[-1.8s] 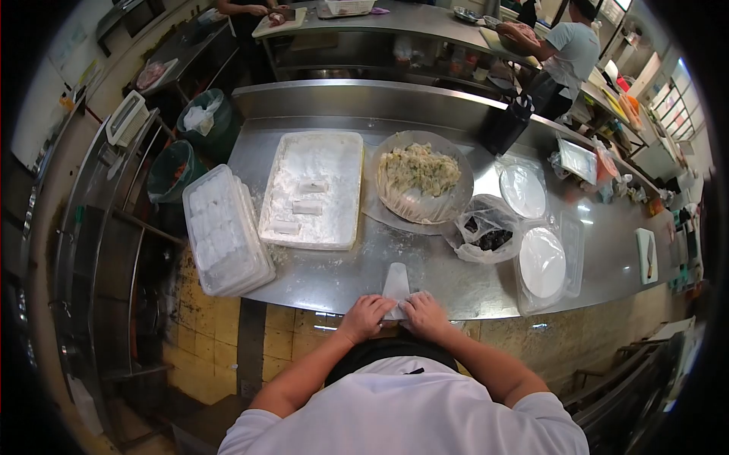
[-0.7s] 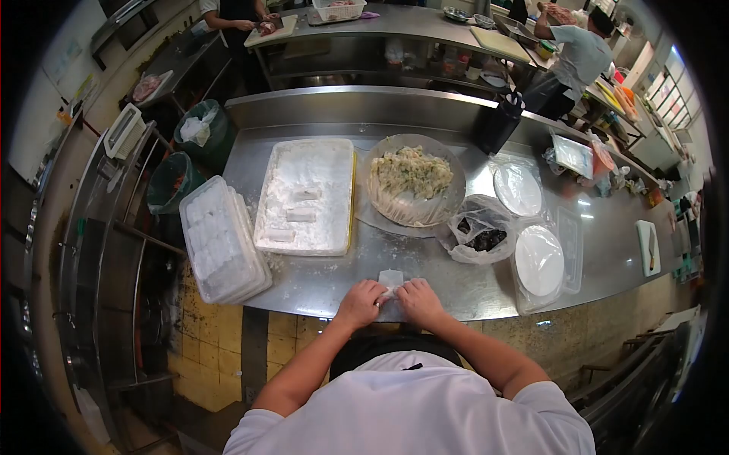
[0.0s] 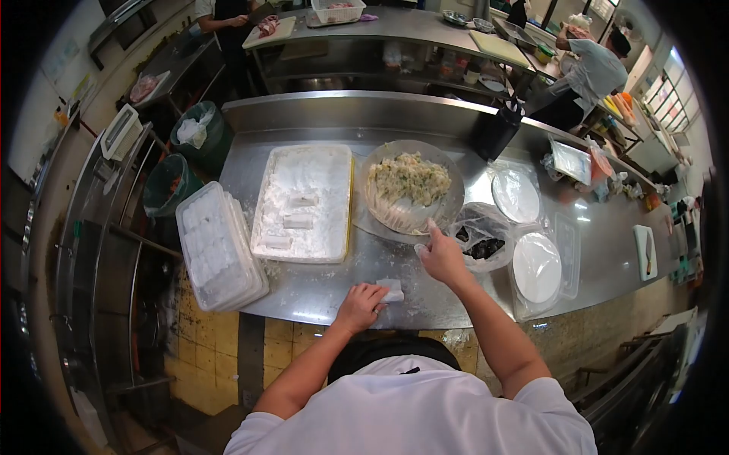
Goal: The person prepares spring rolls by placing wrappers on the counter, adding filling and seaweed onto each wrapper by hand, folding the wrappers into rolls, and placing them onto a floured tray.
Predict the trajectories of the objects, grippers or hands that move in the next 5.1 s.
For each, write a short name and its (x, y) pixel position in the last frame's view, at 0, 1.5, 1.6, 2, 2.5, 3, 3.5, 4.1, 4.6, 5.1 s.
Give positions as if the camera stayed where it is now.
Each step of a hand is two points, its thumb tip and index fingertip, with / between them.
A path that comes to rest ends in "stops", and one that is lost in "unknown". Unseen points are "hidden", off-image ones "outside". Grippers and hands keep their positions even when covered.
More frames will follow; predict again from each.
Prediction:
white spring roll: (388, 292) (390, 294) (390, 292) (389, 282) (379, 262) (309, 236) stops
round translucent wrapper: hidden hidden hidden hidden hidden hidden (537, 265) (500, 290) (374, 276) (372, 271)
left hand: (382, 307)/(387, 290) (381, 303)/(385, 289) (383, 299)/(386, 285) (383, 284)/(384, 272) (357, 293)/(348, 278) (360, 295)/(352, 280) (401, 303)/(401, 285) (410, 309)/(408, 282) (351, 306)/(357, 298) (354, 298)/(353, 291)
right hand: (418, 251)/(427, 228) (396, 309)/(392, 296) (396, 304)/(393, 291) (393, 293)/(394, 274) (372, 268)/(371, 250) (400, 283)/(401, 270) (519, 296)/(526, 284) (478, 306)/(481, 303) (392, 307)/(393, 300) (378, 307)/(381, 288)

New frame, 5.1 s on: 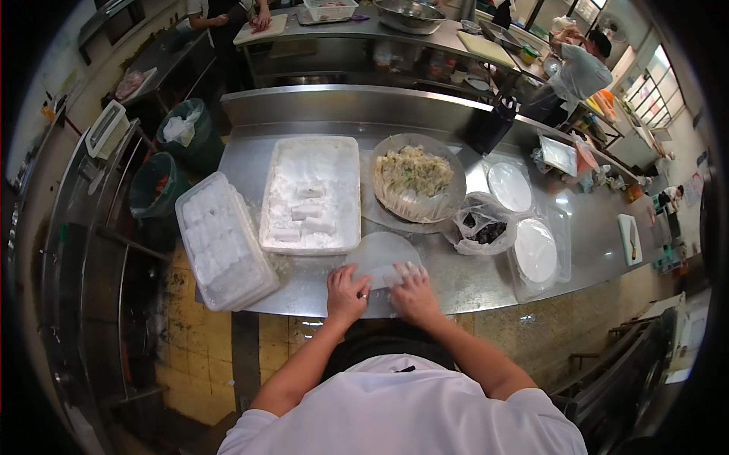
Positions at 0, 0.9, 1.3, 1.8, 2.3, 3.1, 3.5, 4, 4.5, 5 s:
portion of pale filling: hidden hidden (392, 192) (403, 209) (378, 279) stops
right hand: (393, 295)/(395, 276) (391, 192)/(391, 193) (390, 198)/(390, 197) (398, 210)/(393, 211) (381, 283)/(378, 277) (406, 266)/(400, 261) (391, 278)/(389, 271) (400, 275)/(395, 271) stops

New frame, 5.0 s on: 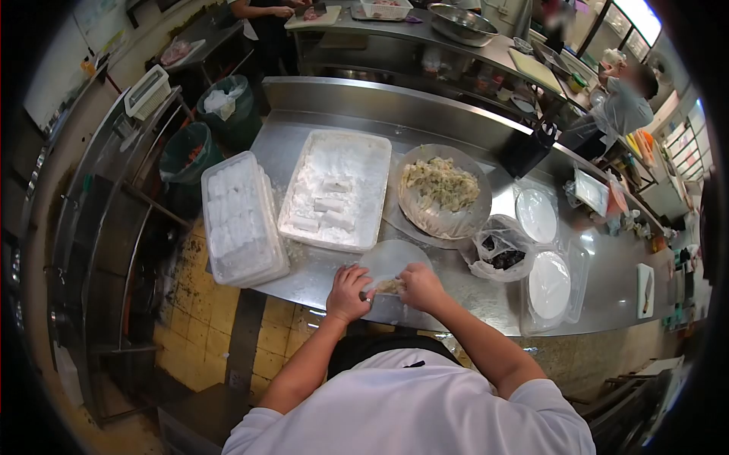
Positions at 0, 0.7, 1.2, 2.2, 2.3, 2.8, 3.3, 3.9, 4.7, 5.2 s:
portion of pale filling: (390, 286) (412, 293) stops
dark seaweed piece: hidden hidden hidden hidden hidden hidden hidden (498, 271) (417, 291) (422, 292)
left hand: (370, 292)/(370, 280) (379, 294)/(378, 282) (395, 298)/(395, 286) unknown
right hand: (403, 287)/(401, 283) (444, 258)/(451, 227) (506, 265)/(505, 257) (497, 248)/(497, 242) (500, 243)/(500, 239) (497, 252)/(497, 252) (496, 254)/(499, 253) (497, 273)/(496, 269) (426, 297)/(424, 293) (447, 295)/(454, 292)

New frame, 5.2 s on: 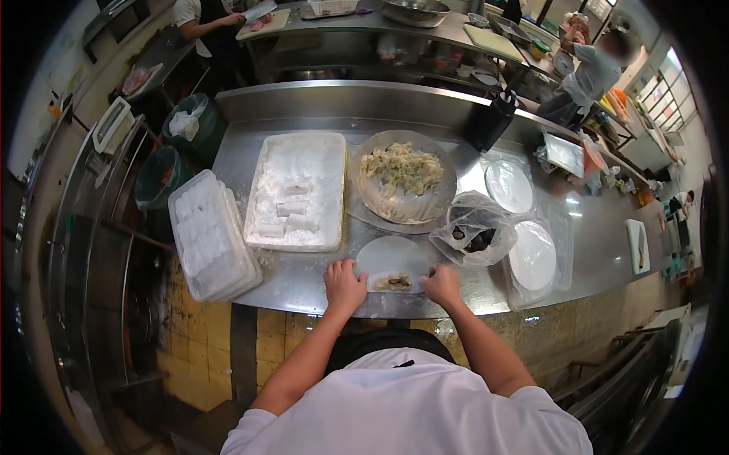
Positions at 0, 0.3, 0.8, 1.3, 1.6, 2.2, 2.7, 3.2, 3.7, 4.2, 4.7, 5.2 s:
round translucent wrapper: (393, 265) (393, 266) (391, 266) (395, 264) (392, 267) (390, 278) (392, 293) (394, 283) stops
left hand: (363, 275)/(352, 263) (360, 278)/(353, 273) (369, 290)/(362, 290) (394, 289)/(394, 282) (388, 296)/(390, 281) (381, 313)/(388, 283) (387, 311)/(392, 300) (390, 290)/(390, 282) (387, 285)/(389, 278) (390, 292)/(396, 277) (389, 296)/(394, 282) (389, 296)/(393, 283)
right hand: (425, 280)/(432, 277) (416, 283)/(418, 286) (413, 292)/(419, 294) (402, 294)/(405, 287) (399, 292)/(398, 286) (404, 305)/(401, 280) (401, 315)/(397, 302) (400, 305)/(400, 297) (402, 294)/(401, 285) (405, 261)/(409, 239) (394, 236)/(385, 222) (384, 239)/(382, 218)

